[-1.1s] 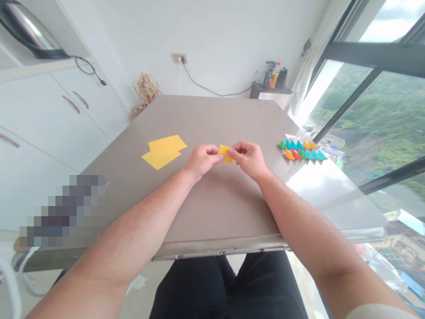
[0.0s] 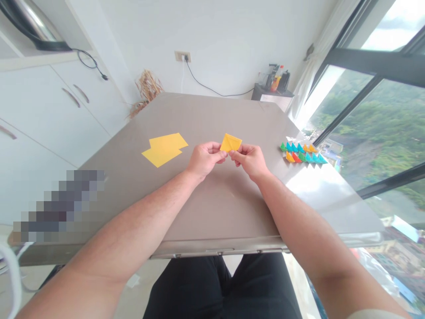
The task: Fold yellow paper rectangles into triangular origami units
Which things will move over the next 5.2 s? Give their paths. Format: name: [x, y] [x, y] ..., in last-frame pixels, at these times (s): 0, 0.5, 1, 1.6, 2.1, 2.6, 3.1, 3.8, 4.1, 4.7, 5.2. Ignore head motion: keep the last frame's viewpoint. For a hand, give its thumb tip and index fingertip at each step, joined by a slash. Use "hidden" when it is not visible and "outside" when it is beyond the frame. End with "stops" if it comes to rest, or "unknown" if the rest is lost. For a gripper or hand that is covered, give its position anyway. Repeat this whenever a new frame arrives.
left hand: [229, 152]/[227, 149] [229, 153]/[227, 152] [229, 152]/[225, 153] [228, 152]/[219, 156] [227, 151]/[225, 139] [227, 153]/[223, 146] stops
right hand: [229, 153]/[235, 159] [228, 153]/[232, 159] [227, 153]/[231, 158] [228, 153]/[232, 158] [227, 154]/[230, 158] [228, 152]/[230, 150] [228, 155]/[228, 151] [236, 154]/[229, 149] [236, 154]/[228, 149] [236, 154]/[227, 149] [237, 153]/[227, 145]

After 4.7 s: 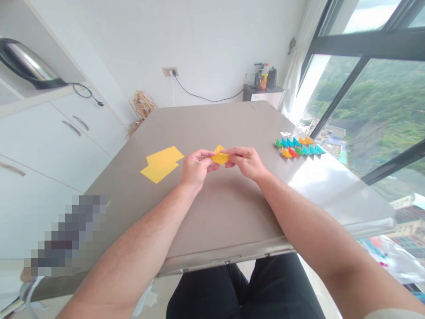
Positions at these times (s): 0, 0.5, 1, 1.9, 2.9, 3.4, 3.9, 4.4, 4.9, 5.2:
left hand: [217, 158]/[215, 156] [219, 158]/[216, 155] [220, 158]/[216, 155] [218, 155]/[211, 150] [224, 158]/[220, 157] [224, 160]/[220, 157] [228, 160]/[218, 156] [226, 158]/[222, 162] [226, 159]/[220, 164] [222, 157]/[218, 161]
right hand: [231, 159]/[221, 156] [231, 158]/[220, 152] [228, 158]/[222, 154] [225, 159]/[223, 148] [221, 156]/[224, 160] [223, 157]/[227, 160] [223, 159]/[227, 163] [225, 158]/[229, 162] [222, 158]/[228, 164] [219, 159]/[225, 165]

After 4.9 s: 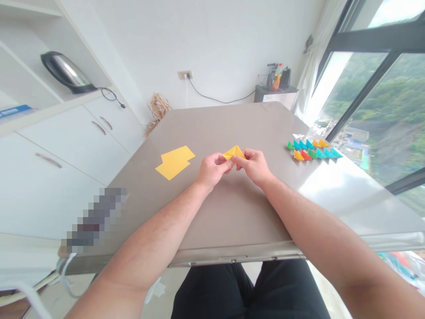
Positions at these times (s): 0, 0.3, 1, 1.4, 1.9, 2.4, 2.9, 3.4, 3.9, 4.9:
left hand: [236, 160]/[230, 164] [232, 158]/[228, 161] [229, 157]/[227, 162] [228, 157]/[226, 163] [231, 158]/[228, 163] [232, 159]/[229, 162] [227, 154]/[227, 160] [227, 154]/[228, 156] [230, 158]/[230, 158] [227, 160]/[226, 155]
right hand: [232, 158]/[238, 164] [229, 159]/[235, 165] [230, 161]/[236, 166] [230, 161]/[234, 167] [230, 162]/[235, 168] [230, 159]/[236, 166] [236, 155]/[240, 161] [230, 154]/[231, 154] [231, 159]/[233, 162] [239, 160]/[234, 156]

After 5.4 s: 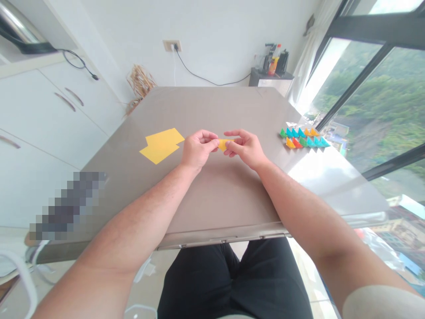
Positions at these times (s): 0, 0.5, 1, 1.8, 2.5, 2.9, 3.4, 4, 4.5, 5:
left hand: [221, 141]/[217, 139] [225, 144]/[221, 144] [225, 145]/[222, 144] [226, 145]/[224, 146] [225, 143]/[223, 145] [223, 143]/[221, 146] [221, 144]/[219, 148] [222, 144]/[220, 145] stops
right hand: [225, 144]/[223, 138] [222, 144]/[225, 148] [222, 145]/[224, 150] [225, 147]/[227, 150] [226, 146]/[226, 149] [226, 146]/[227, 151] [227, 148]/[227, 151] [224, 146]/[225, 149] stops

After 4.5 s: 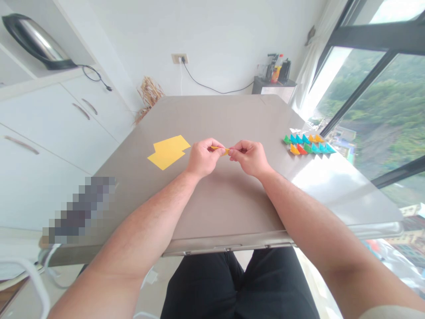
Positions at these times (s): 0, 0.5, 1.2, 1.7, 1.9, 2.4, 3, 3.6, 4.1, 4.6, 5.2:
folded yellow origami paper: [223, 151] [223, 152] [224, 147] [226, 147] [227, 151] [230, 149] [228, 147] [232, 160] [229, 156] [228, 159] [228, 162]
left hand: [225, 149]/[223, 151] [224, 149]/[223, 151] [227, 143]/[226, 145] [230, 148]/[228, 146] [227, 148]/[229, 147] [230, 150]/[230, 147] [226, 148]/[225, 146] [230, 160]/[227, 161] [227, 154]/[225, 158] [227, 156]/[224, 162] [229, 160]/[223, 166]
right hand: [229, 152]/[231, 155] [230, 152]/[230, 154] [229, 152]/[226, 154] [224, 154]/[228, 154] [227, 153]/[228, 152] [231, 151]/[233, 152] [229, 151]/[230, 152] [235, 163]/[235, 162] [233, 157]/[236, 158] [233, 160]/[235, 161] [231, 163]/[235, 167]

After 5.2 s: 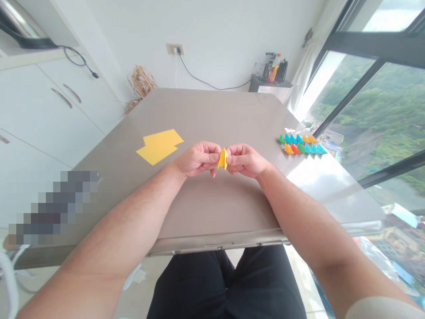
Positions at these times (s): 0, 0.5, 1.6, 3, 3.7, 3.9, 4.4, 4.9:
folded yellow origami paper: [222, 159] [223, 158] [222, 148] [219, 152] [219, 152] [219, 152] [220, 146] [222, 148]
left hand: [224, 157]/[217, 162] [225, 157]/[216, 160] [225, 146]/[219, 148] [221, 144]/[218, 142] [218, 149]/[215, 147] [218, 150]/[216, 147] [219, 150]/[215, 145] [225, 158]/[221, 151]
right hand: [226, 160]/[230, 164] [224, 160]/[228, 164] [220, 146]/[227, 149] [217, 148]/[224, 153] [221, 155]/[224, 158] [224, 156]/[226, 159] [219, 155]/[226, 157] [221, 147]/[227, 153]

